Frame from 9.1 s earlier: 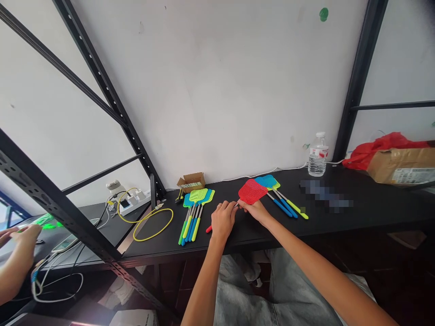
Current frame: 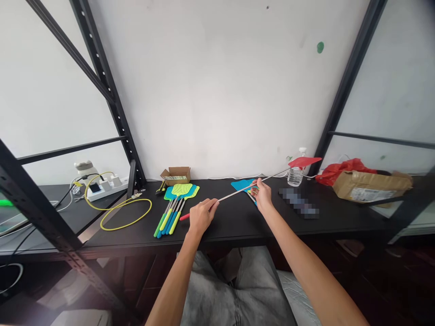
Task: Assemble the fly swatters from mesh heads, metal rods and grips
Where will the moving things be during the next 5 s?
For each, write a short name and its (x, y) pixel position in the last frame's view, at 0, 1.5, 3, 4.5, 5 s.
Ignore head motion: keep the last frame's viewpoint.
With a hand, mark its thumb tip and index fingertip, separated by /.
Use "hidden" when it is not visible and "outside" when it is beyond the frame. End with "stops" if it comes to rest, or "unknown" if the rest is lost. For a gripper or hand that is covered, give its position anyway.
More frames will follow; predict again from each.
red fly swatter: (303, 162) (349, 153) (330, 154) (321, 154) (314, 162)
right hand: (259, 177)/(255, 183) (279, 172)/(276, 177) (263, 179)/(257, 185) (294, 161)/(287, 161) (277, 169)/(277, 173)

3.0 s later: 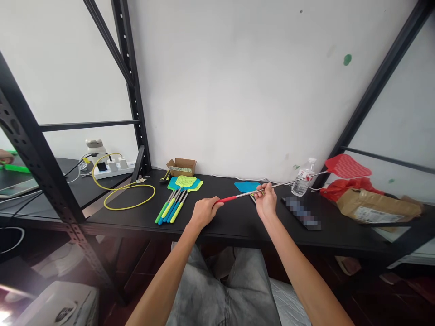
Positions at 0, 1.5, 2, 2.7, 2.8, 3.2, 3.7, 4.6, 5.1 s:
red fly swatter: (347, 167) (337, 165) (328, 173) (293, 179) (295, 178) (288, 173) (288, 168) (272, 176) (270, 165)
right hand: (271, 182)/(264, 187) (306, 169)/(298, 168) (287, 175)/(285, 178) (253, 185)/(251, 186) (254, 185)/(251, 186) (277, 177)/(268, 178) (280, 170)/(279, 172) (263, 180)/(256, 182) (243, 183)/(238, 183)

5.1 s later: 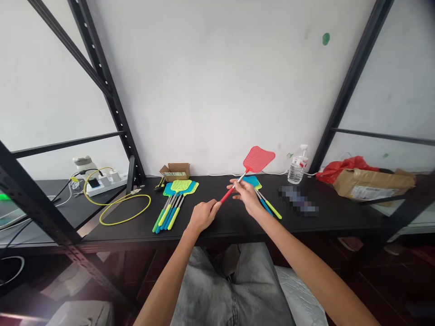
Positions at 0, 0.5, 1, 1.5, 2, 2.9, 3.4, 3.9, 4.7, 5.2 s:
red fly swatter: (258, 159) (238, 165) (235, 184) stops
lime-green fly swatter: (181, 185) (181, 185) (181, 185) (194, 190) (215, 192) (237, 191) (242, 189) (261, 175) (262, 183) (261, 182)
left hand: (219, 203)/(216, 211) (220, 204)/(217, 210) (205, 201)/(205, 202) (200, 204)/(198, 201) (203, 201)/(203, 204) (219, 202)/(219, 201) (220, 202)/(220, 201) (218, 201)/(218, 201) (216, 203)/(216, 202) (216, 204)/(217, 203)
right hand: (234, 181)/(230, 181) (248, 184)/(247, 184) (246, 194)/(246, 192) (229, 206)/(226, 205) (229, 205)/(227, 207) (221, 197)/(220, 197) (226, 194)/(225, 195) (246, 177)/(249, 180) (250, 183)/(245, 183) (248, 183)/(246, 185)

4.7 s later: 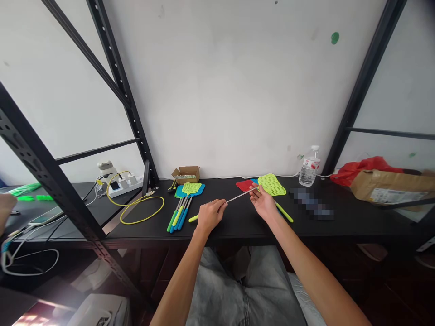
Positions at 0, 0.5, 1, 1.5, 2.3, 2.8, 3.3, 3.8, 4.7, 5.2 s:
lime-green fly swatter: (271, 185) (270, 184) (268, 182) (269, 184) (274, 185) (274, 181) (292, 170) (303, 167) (308, 168) (308, 164)
right hand: (259, 185)/(254, 185) (258, 185)/(256, 187) (254, 187)/(252, 189) (243, 194)/(239, 196) (240, 195)/(235, 200) (242, 189)/(238, 195) (264, 176)/(260, 184) (276, 173)/(271, 180) (237, 195)/(232, 200) (240, 192)/(234, 198)

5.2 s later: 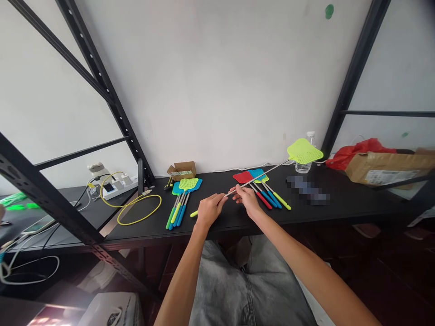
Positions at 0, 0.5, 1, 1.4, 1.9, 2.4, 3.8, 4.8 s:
lime-green fly swatter: (304, 151) (310, 147) (323, 141) (331, 138) (388, 88) (347, 52) (242, 52) (220, 89)
left hand: (226, 199)/(226, 197) (226, 198)/(226, 196) (226, 198)/(226, 196) (225, 199)/(225, 196) (225, 200)/(221, 204) (229, 205)/(218, 215) stops
right hand: (237, 184)/(231, 191) (242, 180)/(236, 187) (255, 172)/(249, 180) (260, 171)/(254, 178) (295, 139)/(287, 147) (288, 114)/(277, 131) (221, 141)/(228, 156) (213, 173)/(212, 186)

